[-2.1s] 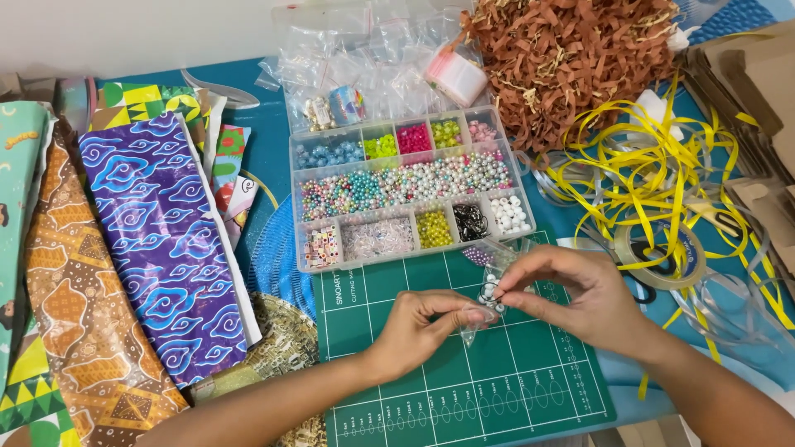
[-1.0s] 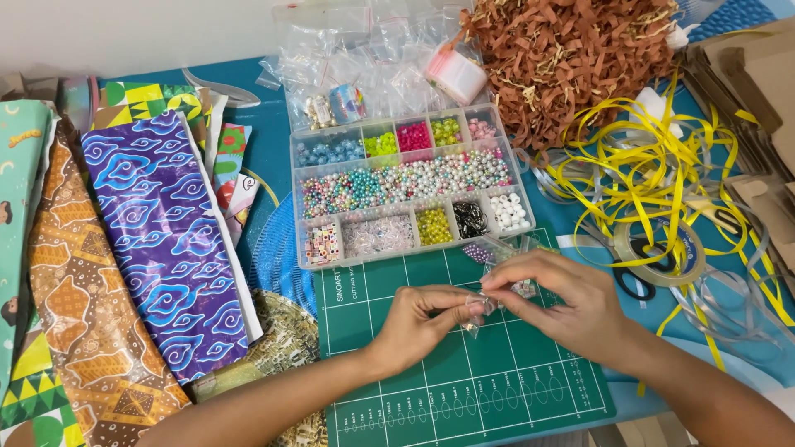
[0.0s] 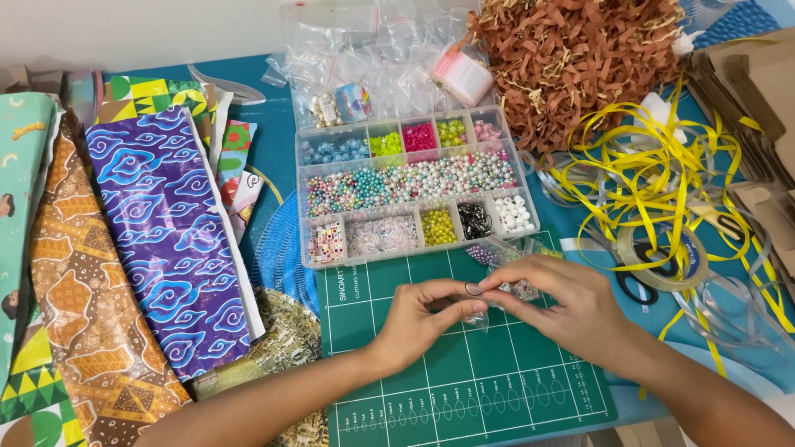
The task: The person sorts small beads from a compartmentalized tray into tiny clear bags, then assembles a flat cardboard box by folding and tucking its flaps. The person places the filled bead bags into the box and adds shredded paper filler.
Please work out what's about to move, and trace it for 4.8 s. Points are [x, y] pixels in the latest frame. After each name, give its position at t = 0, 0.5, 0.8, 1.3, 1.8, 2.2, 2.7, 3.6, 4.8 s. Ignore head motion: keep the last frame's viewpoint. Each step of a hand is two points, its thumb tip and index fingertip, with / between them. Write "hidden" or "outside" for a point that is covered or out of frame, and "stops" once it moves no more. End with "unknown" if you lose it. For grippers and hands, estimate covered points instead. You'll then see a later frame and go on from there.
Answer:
tiny clear bag for black clasp: [476, 309] [469, 306] [467, 302] [466, 299] [469, 308] [465, 304] [472, 298] [472, 298] [529, 267]
small black metal clasp: [473, 289] [470, 286] [471, 289] [478, 289] [481, 289] hidden hidden hidden [530, 266]
left hand: [481, 308]/[488, 292] [473, 299]/[480, 286] [471, 296]/[478, 285] [460, 282]/[484, 283] [468, 297]/[492, 290] [467, 298]/[486, 291] [464, 293]/[483, 282] [464, 290]/[485, 280] [504, 360]/[515, 353]
right hand: [491, 299]/[485, 285] [488, 298]/[483, 287] [481, 321]/[484, 274] [492, 291]/[488, 281] [497, 297]/[488, 285] [491, 308]/[483, 284] [486, 314]/[470, 293] [485, 306]/[466, 290] [546, 250]/[545, 234]

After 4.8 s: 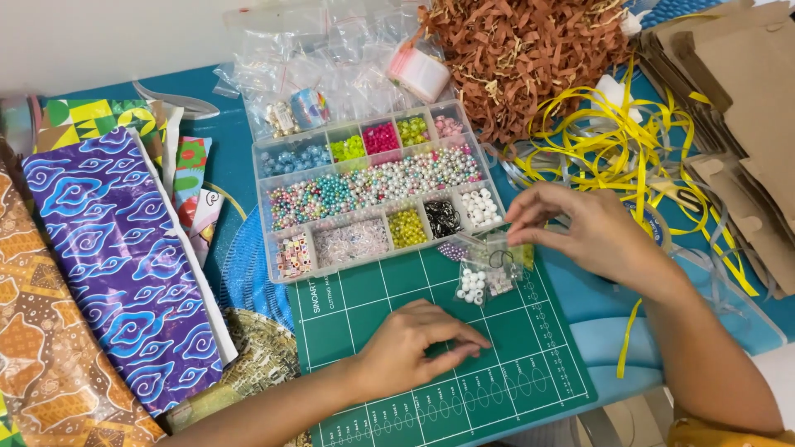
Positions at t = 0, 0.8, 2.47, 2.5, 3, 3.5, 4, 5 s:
flat brown cardboard box: [752, 93] [752, 93] outside outside outside [591, 333] [393, 361] [371, 370]
tiny clear bag for black clasp: [498, 258] [514, 279] [514, 279] [514, 279] [514, 279] [514, 279] hidden hidden
left hand: [479, 355]/[489, 347] [491, 441]/[522, 432] unknown
right hand: [512, 241]/[510, 225] [748, 121]/[738, 107] [759, 161]/[771, 149] [739, 170]/[764, 146] unknown

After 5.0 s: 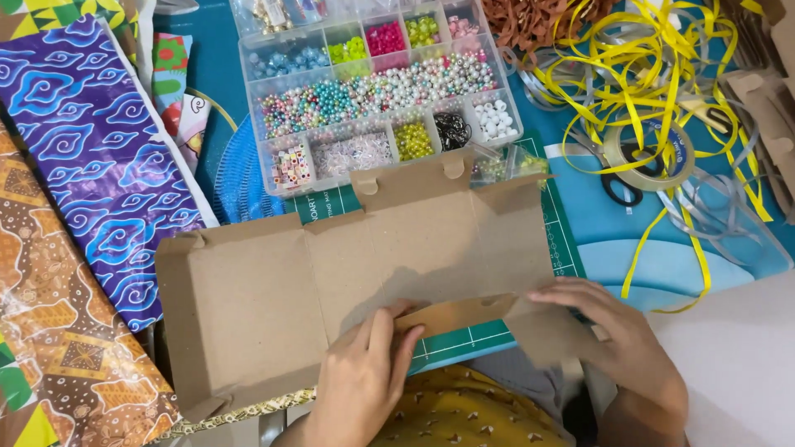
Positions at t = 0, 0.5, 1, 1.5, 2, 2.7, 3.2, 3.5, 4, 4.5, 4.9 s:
flat brown cardboard box: [379, 279] [375, 283] [371, 279] [370, 277] [367, 275] [370, 285] [365, 292] [368, 295] [378, 302] stops
tiny bag of purple beads: [463, 163] [463, 163] [463, 163] [463, 163] [463, 163] [463, 163] [474, 162] [486, 175] stops
tiny bag of white beads: [481, 201] [481, 201] [481, 201] [481, 201] [481, 201] [481, 201] [518, 178] [539, 165] [532, 170] stops
left hand: [418, 331]/[406, 314] [413, 300]/[412, 278] [459, 314]/[475, 276] [428, 318]/[445, 287] [453, 298]/[448, 261] [491, 341]/[456, 247] [477, 353]/[443, 265] [478, 336]/[448, 258] [485, 351]/[462, 272] stops
right hand: [564, 321]/[534, 297] [526, 292]/[542, 261] [512, 276]/[529, 238] [472, 216]/[469, 173] [491, 220]/[481, 176] [504, 275]/[476, 255] [519, 218]/[480, 190] [554, 192]/[529, 162] [611, 378]/[573, 254] [585, 303]/[527, 248] [590, 369]/[542, 288]

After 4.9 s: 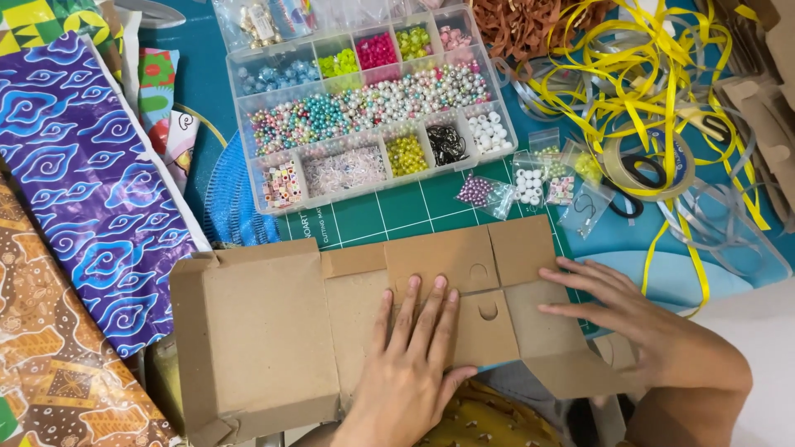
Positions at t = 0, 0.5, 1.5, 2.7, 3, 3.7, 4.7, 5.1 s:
flat brown cardboard box: [370, 320] [376, 314] [367, 327] [362, 327] [367, 324] [369, 322] [386, 313] [386, 313]
left hand: [481, 370]/[456, 292] [494, 357]/[483, 289] [476, 377]/[476, 320] [400, 377]/[407, 335] [406, 344]/[378, 319] [361, 371]/[279, 294] outside/[298, 304] [330, 393]/[296, 258]
right hand: [587, 390]/[538, 306] [507, 302]/[519, 231] [521, 268]/[568, 260] [443, 306]/[444, 233] [434, 366]/[394, 257] [404, 372]/[346, 280] [427, 359]/[374, 275] [427, 358]/[374, 276]

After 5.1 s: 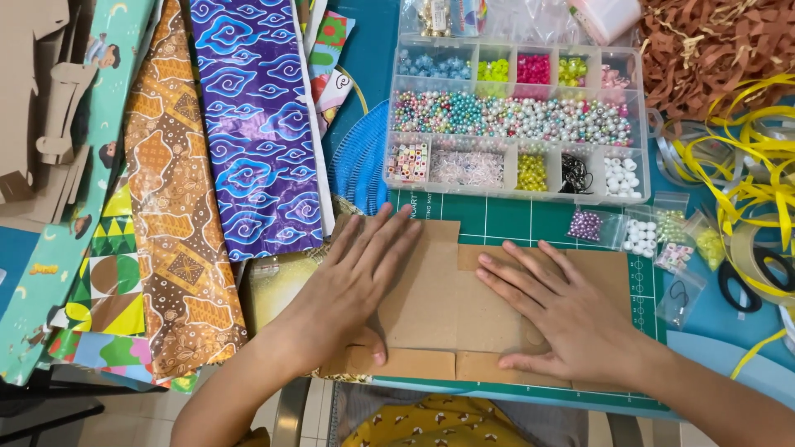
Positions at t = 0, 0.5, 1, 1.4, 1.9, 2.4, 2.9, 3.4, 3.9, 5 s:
flat brown cardboard box: [472, 308] [475, 310] [474, 314] [476, 315] [493, 314] [492, 315] [494, 316] [497, 314] [536, 316] [522, 313]
left hand: [385, 363]/[418, 227] [391, 368]/[415, 253] [425, 372]/[417, 254] [402, 362]/[359, 266] [420, 346]/[383, 257] [434, 338]/[383, 276] [366, 344]/[336, 356] [384, 364]/[363, 343] [495, 366]/[525, 343] [515, 386]/[478, 278]
right hand: [494, 365]/[476, 270] [494, 363]/[478, 268] [471, 404]/[418, 341] [468, 398]/[416, 338] [465, 396]/[416, 336] [465, 398]/[418, 339] [459, 351]/[424, 325] [475, 314]/[463, 254] [579, 228]/[535, 207] [504, 378]/[480, 303]

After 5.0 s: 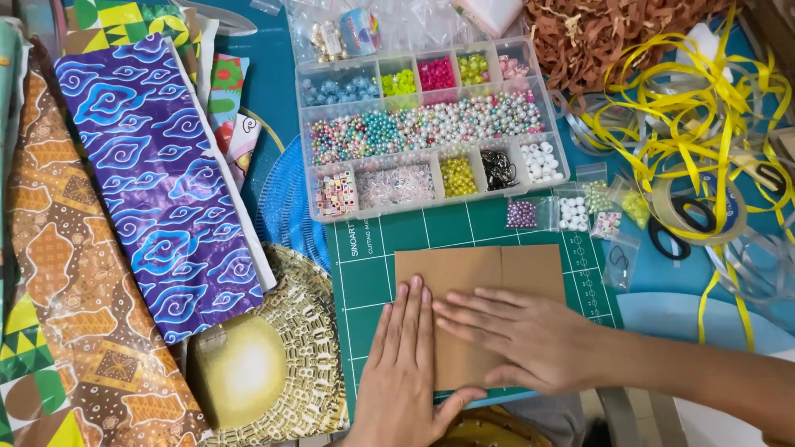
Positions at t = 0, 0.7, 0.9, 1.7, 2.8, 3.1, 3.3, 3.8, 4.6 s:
flat brown cardboard box: [481, 317] [486, 314] [490, 316] [475, 302] [484, 300] [473, 301] [456, 306] [451, 302] [451, 294]
left hand: [492, 390]/[429, 294] [497, 384]/[414, 282] [500, 389]/[411, 284] [485, 370]/[404, 288] [486, 388]/[403, 292] [407, 376]/[338, 317] [331, 376]/[186, 418] [513, 336]/[477, 281] [533, 387]/[532, 347]
right hand: [479, 385]/[438, 318] [475, 391]/[430, 319] [446, 320]/[407, 260] [437, 312]/[406, 251] [541, 344]/[572, 256] [599, 341]/[592, 270] [628, 333]/[614, 274] [619, 330]/[644, 291] [646, 338]/[610, 310]

